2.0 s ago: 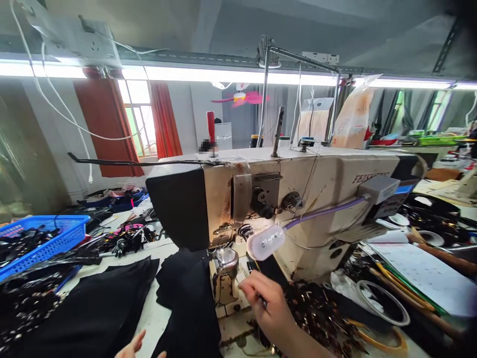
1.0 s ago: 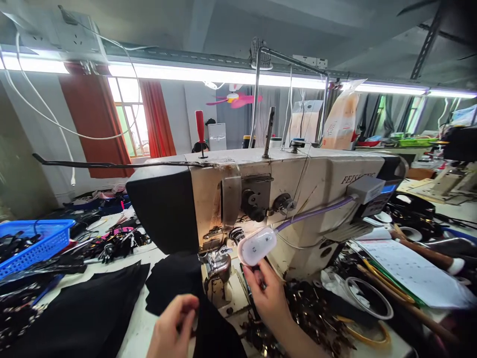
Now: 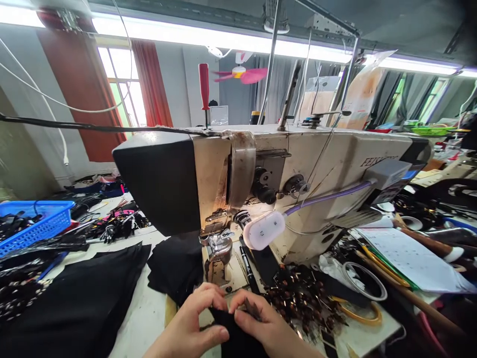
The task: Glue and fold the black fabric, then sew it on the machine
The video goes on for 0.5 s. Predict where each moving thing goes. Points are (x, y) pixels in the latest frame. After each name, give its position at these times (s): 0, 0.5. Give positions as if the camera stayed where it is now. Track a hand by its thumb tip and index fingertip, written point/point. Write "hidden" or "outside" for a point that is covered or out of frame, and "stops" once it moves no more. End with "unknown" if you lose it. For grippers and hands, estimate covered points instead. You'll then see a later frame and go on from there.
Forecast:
left hand: (228, 328)/(224, 313) (220, 320)/(217, 321)
right hand: (234, 311)/(232, 317) (238, 286)/(239, 303)

